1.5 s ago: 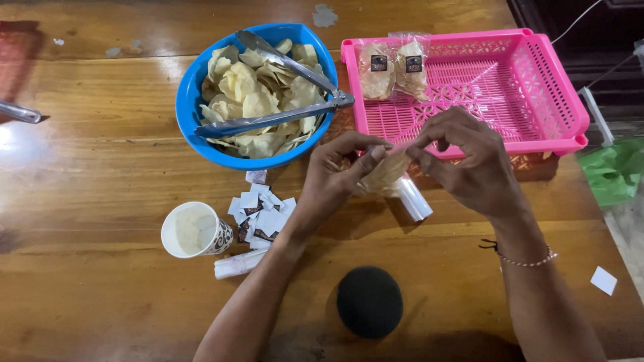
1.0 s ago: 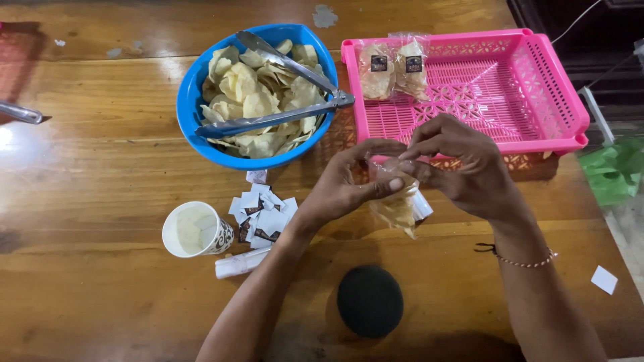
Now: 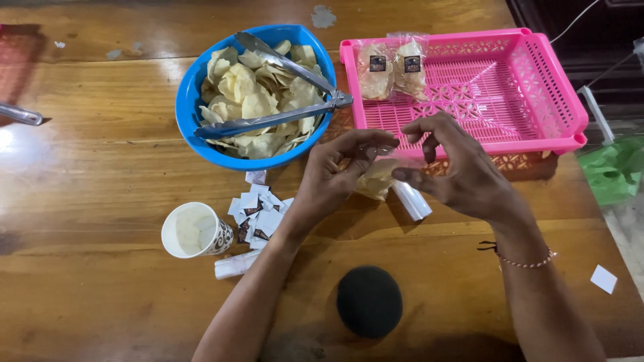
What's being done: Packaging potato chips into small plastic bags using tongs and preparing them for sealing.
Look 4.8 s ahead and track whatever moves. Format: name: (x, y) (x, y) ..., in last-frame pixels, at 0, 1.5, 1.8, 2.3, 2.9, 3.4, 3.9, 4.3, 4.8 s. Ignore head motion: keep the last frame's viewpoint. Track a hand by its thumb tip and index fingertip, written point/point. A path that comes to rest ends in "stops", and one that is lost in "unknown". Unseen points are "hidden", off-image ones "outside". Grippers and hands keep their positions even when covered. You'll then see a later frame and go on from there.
small clear bag of potato chips: (377, 178) (382, 177) (383, 177) (384, 174) (392, 166) (380, 180) (374, 196) (378, 207) (377, 207)
left hand: (377, 152)/(393, 138) (384, 145)/(390, 129) (386, 148)/(392, 130) (376, 146)/(380, 128) (402, 191)/(404, 146) (399, 190)/(401, 160) (398, 171)/(397, 168) (398, 159)/(399, 163) (394, 152)/(395, 170)
right hand: (397, 179)/(404, 138) (403, 162)/(407, 169) (401, 163)/(403, 159) (424, 155)/(441, 151) (404, 141)/(397, 149) (397, 156)/(401, 158) (398, 148)/(405, 153) (395, 143)/(401, 148) (393, 168)/(394, 167)

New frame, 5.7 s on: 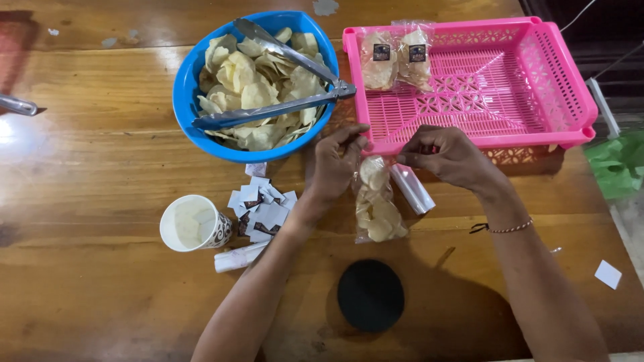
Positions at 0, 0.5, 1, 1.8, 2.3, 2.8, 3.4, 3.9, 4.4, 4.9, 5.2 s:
black square label sticker: hidden hidden hidden hidden hidden (397, 133) (383, 125) (379, 131) stops
left hand: (370, 138)/(375, 127) (377, 141)/(384, 126) (449, 245)/(442, 237) (471, 215)/(467, 218) (467, 205)/(466, 207) (388, 131)/(380, 106) (384, 129)/(379, 114) (389, 128)/(390, 111) (391, 129)/(398, 111) (397, 131)/(400, 107) (397, 135)/(402, 111)
right hand: (394, 164)/(398, 162) (396, 171)/(401, 169) (351, 228)/(358, 228) (265, 194)/(267, 194) (275, 209)/(285, 210) (404, 137)/(400, 148) (404, 125)/(400, 142) (397, 127)/(395, 143) (400, 131)/(399, 144) (400, 133)/(398, 146) (397, 136)/(392, 147)

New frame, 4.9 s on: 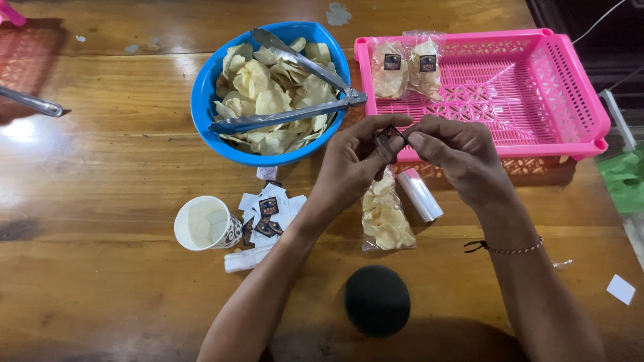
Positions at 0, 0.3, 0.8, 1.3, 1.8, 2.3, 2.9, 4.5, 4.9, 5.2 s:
black square label sticker: (390, 139) (391, 140) (390, 141) (386, 139) (384, 139) (388, 143) (393, 144) (406, 145) (432, 173) (431, 165)
left hand: (406, 137)/(409, 114) (406, 142)/(411, 118) (403, 142)/(410, 121) (404, 139)/(410, 115) (402, 138)/(407, 116) (399, 148)/(406, 124) (401, 148)/(410, 124) (397, 145)/(398, 146) (422, 170)/(422, 167) (422, 163)/(422, 156)
right hand: (409, 140)/(406, 152) (406, 142)/(401, 153) (403, 147)/(398, 153) (408, 144)/(404, 153) (408, 146)/(402, 151) (411, 149)/(401, 152) (412, 156)/(405, 158) (499, 104)/(492, 112) (208, 229)/(214, 224) (203, 234)/(217, 234)

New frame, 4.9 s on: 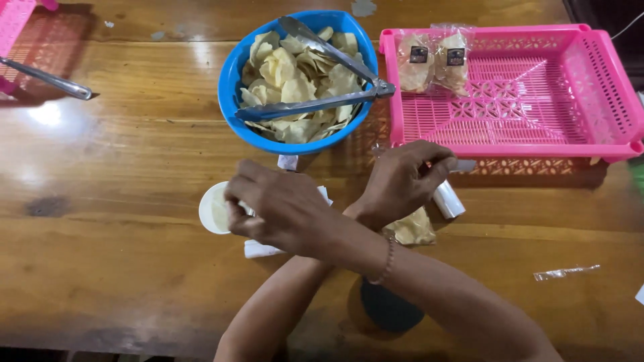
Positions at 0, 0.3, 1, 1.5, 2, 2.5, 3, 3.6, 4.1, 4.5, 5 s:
black square label sticker: (464, 165) (463, 157) (447, 139) (460, 148) (457, 152) (433, 170) (429, 187) (420, 194) (417, 177) (425, 183) (415, 201)
left hand: (454, 161)/(454, 158) (454, 154)/(454, 147) (434, 139)/(437, 137) (451, 147)/(454, 147) (459, 142)/(451, 125) (419, 160)/(411, 151) (425, 192)/(417, 176) (412, 197)/(413, 194) (411, 184)/(405, 183) (417, 188)/(412, 184) (396, 178)/(386, 165)
right hand: (238, 209)/(243, 205) (230, 215)/(244, 217) (428, 175)/(434, 170) (453, 157)/(461, 153) (460, 156)/(465, 155) (445, 170)/(440, 164) (431, 188)/(430, 181) (422, 196)/(433, 196) (428, 193)/(429, 184) (431, 186)/(431, 189) (419, 206)/(422, 205)

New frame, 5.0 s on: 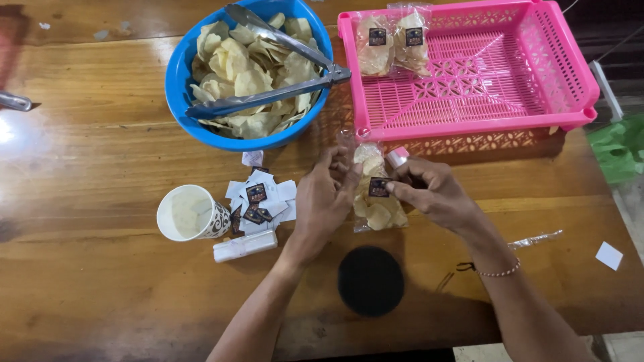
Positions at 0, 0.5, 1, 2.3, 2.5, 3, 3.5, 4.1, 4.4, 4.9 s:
small clear bag of potato chips: (376, 190) (376, 190) (376, 190) (376, 190) (376, 190) (376, 190) (376, 190) (382, 184) (385, 179) (447, 157)
left hand: (359, 166)/(349, 154) (369, 175)/(358, 172) (368, 177)/(364, 177) (371, 180)/(365, 179) (369, 179)/(364, 177) (367, 175)/(357, 168) (376, 194)/(362, 163) (360, 152)/(358, 149) (366, 154)/(365, 150) (388, 144)/(390, 150)
right hand: (385, 191)/(388, 191) (383, 192)/(383, 188) (384, 195)/(383, 188) (376, 199)/(401, 155) (392, 189)/(410, 146) (386, 196)/(407, 151) (385, 198)/(408, 152) (384, 145)/(387, 129) (409, 144)/(409, 140) (416, 149)/(417, 158)

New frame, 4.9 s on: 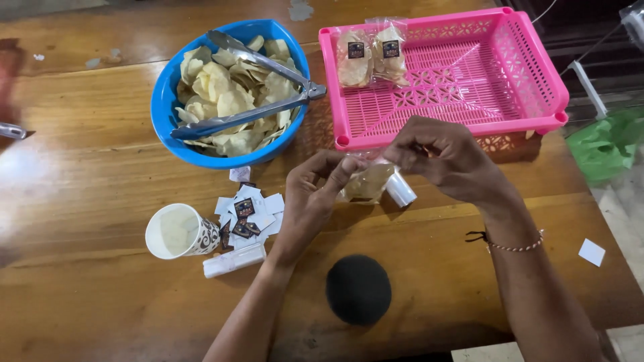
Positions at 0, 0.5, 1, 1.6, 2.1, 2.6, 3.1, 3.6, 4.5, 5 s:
small clear bag of potato chips: (366, 181) (362, 176) (356, 180) (361, 180) (360, 185) (357, 188) (356, 193) (359, 198) (431, 52) (422, 50)
black square label sticker: (360, 199) (360, 196) (355, 197) (354, 200) (354, 202) (353, 204) (351, 206) (359, 210) (432, 50) (419, 45)
left hand: (360, 159)/(364, 164) (344, 145)/(358, 155) (328, 143)/(350, 163) (360, 168)/(346, 146) (341, 159)/(350, 175) (342, 163)/(349, 179) (351, 168)/(351, 171) (365, 166)/(365, 168) (325, 172)/(333, 169) (331, 174)/(336, 170)
right hand: (388, 162)/(390, 170) (391, 148)/(385, 151) (369, 167)/(361, 147) (369, 166)/(366, 158) (381, 165)/(369, 158) (369, 183)/(361, 174) (367, 183)/(365, 177) (364, 179)/(368, 180) (443, 13)/(449, 25) (426, 14)/(432, 25)

